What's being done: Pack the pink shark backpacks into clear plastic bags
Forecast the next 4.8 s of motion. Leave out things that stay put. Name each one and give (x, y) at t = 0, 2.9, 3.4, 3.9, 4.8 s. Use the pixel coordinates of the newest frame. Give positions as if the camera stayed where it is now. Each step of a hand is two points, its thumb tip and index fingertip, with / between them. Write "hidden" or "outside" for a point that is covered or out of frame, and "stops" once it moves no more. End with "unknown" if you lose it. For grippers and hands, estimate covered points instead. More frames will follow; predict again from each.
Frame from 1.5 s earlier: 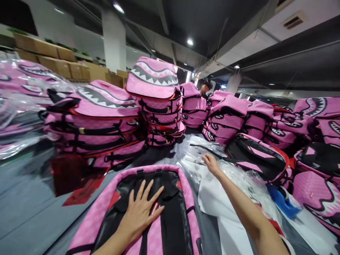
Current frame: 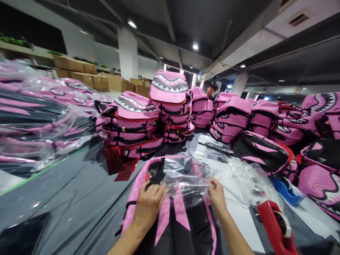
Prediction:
clear plastic bag: (187, 177) hidden (165, 207) (164, 198) (162, 203)

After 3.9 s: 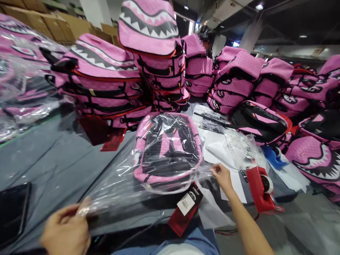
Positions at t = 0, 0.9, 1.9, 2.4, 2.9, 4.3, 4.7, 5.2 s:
clear plastic bag: (157, 166) (155, 172) (157, 166) (173, 159) (169, 159) (164, 181) (165, 179) (165, 171)
right hand: (209, 167)/(209, 170) (205, 209)/(201, 210) (217, 252)/(213, 252) (225, 152)/(218, 150) (222, 191)/(220, 181) (218, 194)/(218, 201) (221, 187)/(220, 192) (225, 205)/(220, 204)

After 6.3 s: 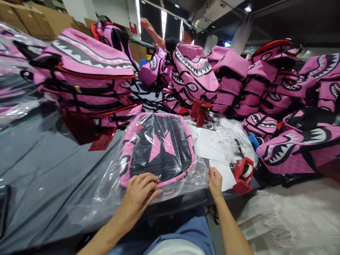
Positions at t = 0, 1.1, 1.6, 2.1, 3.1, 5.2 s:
clear plastic bag: (154, 163) (153, 159) hidden hidden (145, 165) hidden
left hand: (160, 189)/(157, 191) (162, 180)/(160, 187) unknown
right hand: (212, 167)/(208, 173) (222, 181)/(222, 186) (223, 189)/(231, 182) (232, 177)/(229, 182) (169, 181)/(173, 180) (226, 190)/(227, 201)

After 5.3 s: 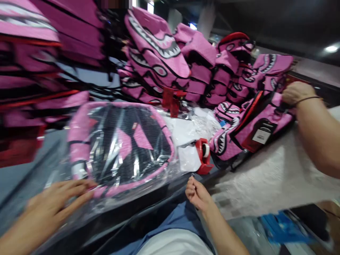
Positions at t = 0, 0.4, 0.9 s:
left hand: (92, 192)/(96, 193) (97, 188)/(99, 192) (98, 186)/(104, 188)
right hand: (192, 175)/(195, 182) (96, 192)/(105, 189) (109, 202)/(99, 193)

